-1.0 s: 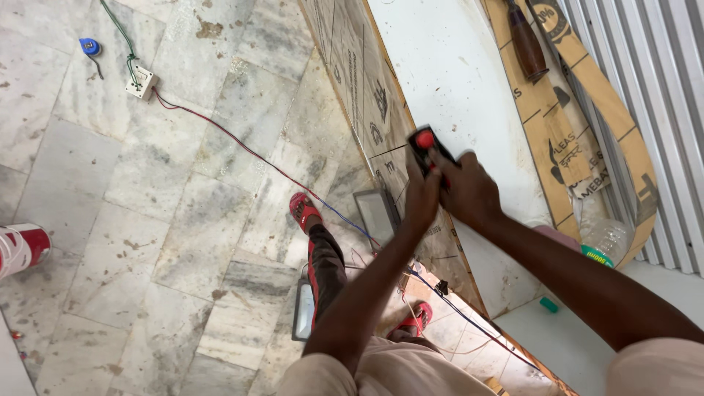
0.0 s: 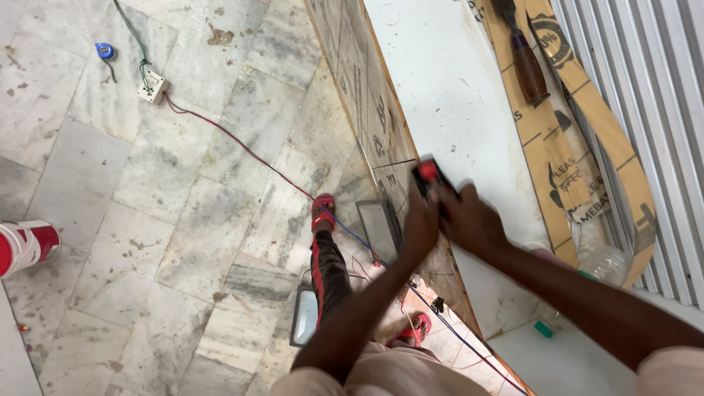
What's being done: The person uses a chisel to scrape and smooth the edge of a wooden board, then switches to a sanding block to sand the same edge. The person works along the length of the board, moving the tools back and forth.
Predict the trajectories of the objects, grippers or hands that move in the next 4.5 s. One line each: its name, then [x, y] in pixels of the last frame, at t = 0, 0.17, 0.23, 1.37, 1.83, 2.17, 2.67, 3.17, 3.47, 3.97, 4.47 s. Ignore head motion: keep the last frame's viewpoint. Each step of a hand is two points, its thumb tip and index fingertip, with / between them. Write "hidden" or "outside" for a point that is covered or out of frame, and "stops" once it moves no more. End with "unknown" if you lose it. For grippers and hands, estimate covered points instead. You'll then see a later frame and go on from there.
black hand plane with red knob: [439, 191] [445, 216] [437, 198] [402, 93] [451, 230] [406, 96] [447, 218] [403, 81] [425, 149] [413, 135] [415, 130]
left hand: [432, 188]/[414, 165] [440, 216]/[419, 192] [430, 196]/[411, 175] [399, 86]/[377, 71] [445, 225]/[416, 200] [399, 87]/[374, 68] [442, 217]/[417, 193] [395, 74]/[374, 58] [419, 146]/[397, 124] [406, 134]/[384, 117] [408, 125]/[387, 105]
right hand: [437, 214]/[436, 185] [443, 242]/[441, 212] [436, 216]/[434, 190] [405, 114]/[403, 85] [447, 249]/[441, 213] [402, 111]/[398, 86] [447, 242]/[444, 204] [401, 95]/[398, 66] [427, 170]/[423, 135] [411, 151]/[408, 124] [417, 149]/[412, 117]

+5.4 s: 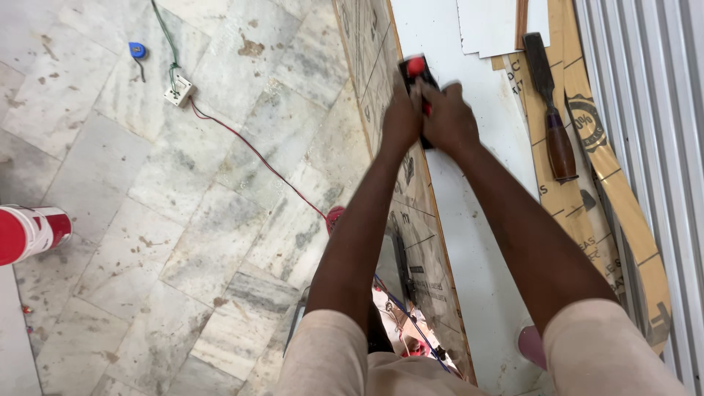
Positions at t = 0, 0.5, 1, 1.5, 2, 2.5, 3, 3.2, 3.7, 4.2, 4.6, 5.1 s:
black hand plane with red knob: [422, 97] [447, 225] [418, 62] [469, 286] [420, 73] [469, 265] [439, 208] [429, 132] [470, 301] [430, 154] [408, 42] [414, 56]
left hand: [416, 83]/[392, 67] [443, 224]/[419, 202] [413, 50]/[399, 37] [465, 290]/[445, 263] [414, 59]/[399, 46] [464, 261]/[441, 236] [434, 206]/[420, 191] [425, 125]/[408, 112] [464, 310]/[437, 278] [424, 153]/[409, 133] [401, 30]/[379, 20] [316, 177]/[316, 172]
right hand: [418, 108]/[420, 82] [446, 243]/[446, 217] [415, 71]/[417, 49] [466, 313]/[463, 276] [417, 85]/[418, 60] [469, 287]/[469, 257] [441, 231]/[437, 201] [431, 152]/[431, 124] [470, 329]/[466, 298] [432, 179]/[430, 156] [408, 56]/[406, 28] [400, 81]/[411, 43]

